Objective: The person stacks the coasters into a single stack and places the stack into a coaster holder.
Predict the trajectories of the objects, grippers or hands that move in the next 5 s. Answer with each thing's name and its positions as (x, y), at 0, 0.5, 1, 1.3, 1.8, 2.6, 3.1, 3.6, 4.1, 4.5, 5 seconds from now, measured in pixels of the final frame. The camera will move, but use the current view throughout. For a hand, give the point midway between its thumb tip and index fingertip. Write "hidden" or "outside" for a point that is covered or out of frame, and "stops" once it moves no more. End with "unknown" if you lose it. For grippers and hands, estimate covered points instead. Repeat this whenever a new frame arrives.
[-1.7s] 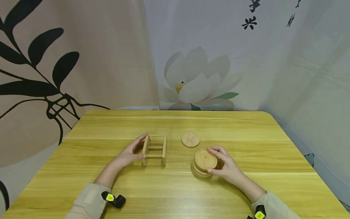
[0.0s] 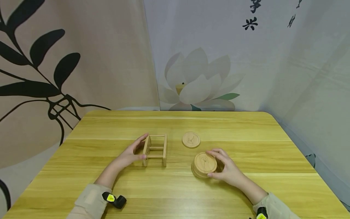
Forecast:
right hand: (203, 162) (209, 155) (213, 149) (212, 149) (209, 145) (198, 139) (193, 139) (189, 141) stops

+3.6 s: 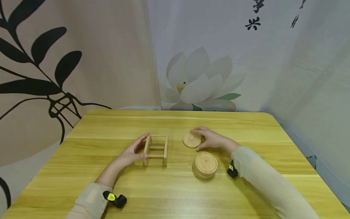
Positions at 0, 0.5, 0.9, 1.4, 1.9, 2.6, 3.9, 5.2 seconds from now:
round wooden coaster: (192, 139) (191, 139) (191, 139) (192, 140) (193, 140) (197, 138) (202, 134) (203, 142)
right hand: (190, 140) (188, 140) (188, 141) (188, 141) (190, 140) (193, 138) (197, 134) (199, 142)

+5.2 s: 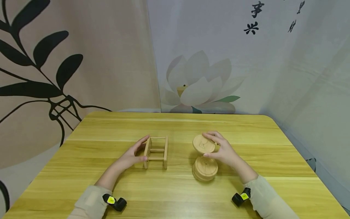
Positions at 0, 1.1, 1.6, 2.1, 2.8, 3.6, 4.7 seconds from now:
round wooden coaster: (203, 144) (207, 152) (208, 156) (208, 160) (208, 164) stops
right hand: (200, 144) (203, 154) (204, 157) (204, 161) (203, 165) (203, 165) (209, 161)

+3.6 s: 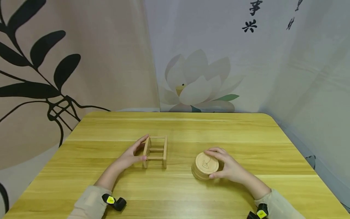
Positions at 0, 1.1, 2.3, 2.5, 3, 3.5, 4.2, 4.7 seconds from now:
left hand: (145, 145) (142, 142) (161, 147) (168, 150) (184, 156) (192, 159) (196, 160) (198, 162)
right hand: (203, 164) (208, 160) (210, 164) (209, 165) (210, 165) (209, 165) stops

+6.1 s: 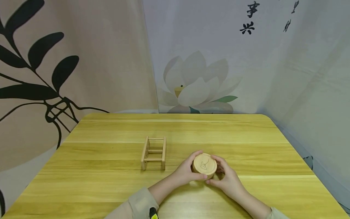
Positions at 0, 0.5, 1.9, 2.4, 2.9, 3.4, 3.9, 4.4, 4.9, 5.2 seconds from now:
round wooden coaster: (205, 164) (204, 163) (203, 162) (202, 159) (199, 157) (197, 155) (195, 153) stops
stack of round wooden coasters: (204, 167) (204, 167) (203, 166) (202, 165) (200, 163) (199, 161) stops
left hand: (202, 163) (202, 162) (200, 161) (198, 159) (196, 156) (193, 153) (190, 151) (188, 150) (191, 152) (191, 154)
right hand: (205, 169) (205, 169) (204, 167) (205, 165) (204, 162) (201, 158) (196, 154) stops

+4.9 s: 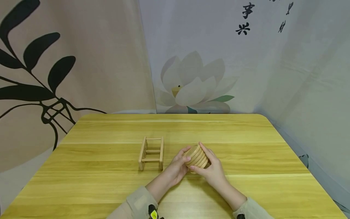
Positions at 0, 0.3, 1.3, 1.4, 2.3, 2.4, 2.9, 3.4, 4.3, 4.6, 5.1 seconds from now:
stack of round wooden coasters: (196, 158) (197, 158) (197, 161) (196, 162) (195, 163) (195, 164) (192, 166) (192, 165) (189, 162) (186, 160) (181, 155)
left hand: (188, 152) (188, 154) (190, 160) (190, 160) (189, 161) (189, 161) (188, 163) (186, 162) (183, 159) (181, 158) (176, 152)
right hand: (192, 155) (192, 155) (190, 161) (190, 162) (188, 163) (187, 163) (185, 166) (184, 167) (181, 165) (178, 164) (173, 157)

